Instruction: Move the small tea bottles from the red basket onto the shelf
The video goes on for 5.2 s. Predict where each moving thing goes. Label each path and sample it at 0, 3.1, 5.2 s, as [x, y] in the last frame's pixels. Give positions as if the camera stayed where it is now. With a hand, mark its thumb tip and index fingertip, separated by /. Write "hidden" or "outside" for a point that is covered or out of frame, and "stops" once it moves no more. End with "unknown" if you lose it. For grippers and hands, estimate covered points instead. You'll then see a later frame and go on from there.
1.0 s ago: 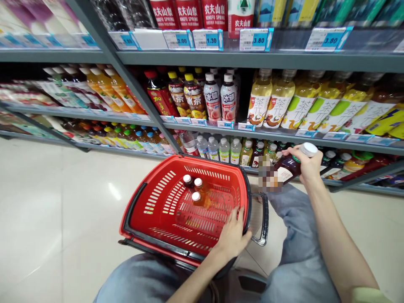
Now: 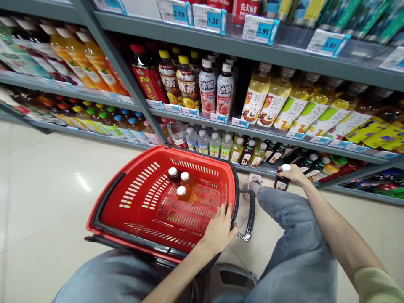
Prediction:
yellow tea bottle with white cap: [187, 194] [187, 194] [185, 207]
left hand: [233, 224]/[231, 205] [236, 227]/[231, 207] [191, 207]/[187, 205]

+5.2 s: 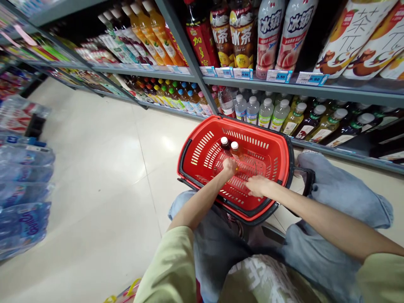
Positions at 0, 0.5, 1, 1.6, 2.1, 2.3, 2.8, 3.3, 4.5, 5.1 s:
yellow tea bottle with white cap: [234, 169] [235, 171] [243, 179] [241, 159] [268, 145] [273, 145] [263, 144] [263, 149] [271, 149] [262, 156]
left hand: [238, 170]/[235, 168] [236, 173]/[235, 170] [241, 180]/[237, 175] [241, 147]/[238, 138] [253, 151]/[273, 158] [265, 162]/[279, 163] [264, 164]/[259, 156] [260, 161]/[257, 157] [248, 152]/[257, 156] [245, 163]/[259, 169]
right hand: [250, 195]/[248, 187] [253, 192]/[250, 184] [242, 193]/[240, 169] [236, 166]/[241, 145] [287, 114]/[262, 126] [295, 112]/[265, 125] [273, 113]/[257, 122] [269, 118]/[261, 128] [292, 112]/[289, 119] [268, 123]/[269, 128]

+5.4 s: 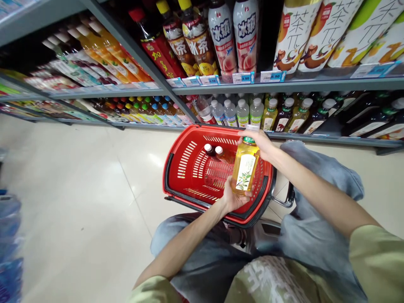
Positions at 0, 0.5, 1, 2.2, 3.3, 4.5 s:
yellow tea bottle with white cap: [246, 165] [246, 165] [247, 164] [244, 156] [249, 164] [261, 166]
left hand: [236, 176]/[250, 180] [237, 176]/[252, 181] [236, 175]/[251, 181] [227, 168]/[224, 166] [253, 210]/[262, 204] [269, 207]/[282, 209]
right hand: [237, 134]/[242, 137] [241, 136]/[244, 137] [242, 136]/[244, 137] [251, 128]/[254, 128] unknown

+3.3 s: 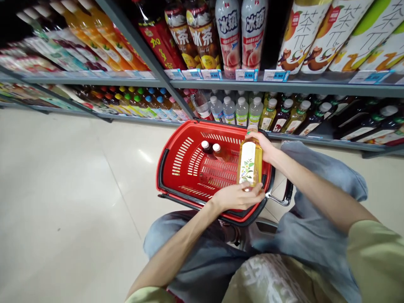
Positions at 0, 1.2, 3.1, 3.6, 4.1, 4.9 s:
yellow tea bottle with white cap: [250, 162] [261, 164] [366, 138] hidden hidden [348, 125]
left hand: [253, 208]/[262, 202] [268, 205]/[280, 208] [239, 187]/[243, 184] [243, 187]/[245, 183] [245, 187]/[248, 182] [242, 185]/[245, 185]

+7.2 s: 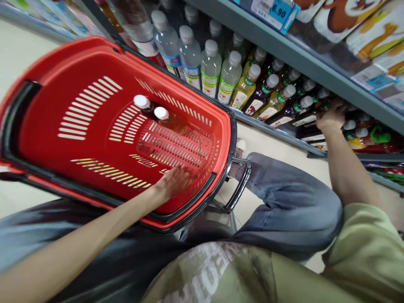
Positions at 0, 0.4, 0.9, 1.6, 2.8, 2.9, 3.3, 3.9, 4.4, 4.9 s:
yellow tea bottle with white cap: [172, 122] [172, 122] [172, 122] [172, 122] [168, 130] [166, 132] [166, 136] [165, 163] [155, 168] [159, 156]
red shopping basket: [123, 135] [123, 135] [123, 135] [147, 159] [142, 164] [140, 166] [137, 167] stops
left hand: [183, 182]/[193, 182] [175, 170]/[180, 160] [162, 182]/[167, 165] [140, 129]/[140, 103] [152, 135]/[165, 129] [151, 138]/[164, 133] [157, 149]/[166, 140] [161, 173]/[161, 169] [148, 186]/[146, 169] [130, 194]/[116, 138]

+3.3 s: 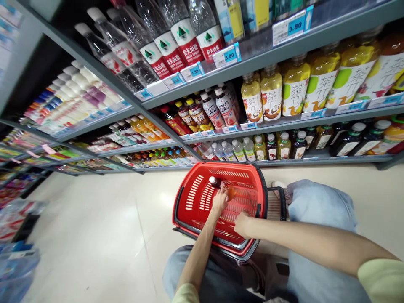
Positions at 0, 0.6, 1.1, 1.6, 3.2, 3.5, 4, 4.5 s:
yellow tea bottle with white cap: [228, 193] [232, 209] [228, 211] [228, 197] [253, 194] [250, 195] [246, 192] [250, 188]
left hand: [225, 200]/[228, 193] [231, 211]/[230, 209] [227, 212]/[224, 203] [222, 207]/[214, 188] [255, 239]/[237, 198] [232, 236]/[247, 212] [216, 223]/[249, 211] [220, 218]/[237, 202]
right hand: [238, 234]/[241, 237] [237, 220]/[233, 204] [225, 216]/[225, 212] [213, 201]/[217, 193] [241, 161]/[245, 162] [239, 161]/[243, 163] [239, 160]/[245, 161] [243, 156]/[250, 159]

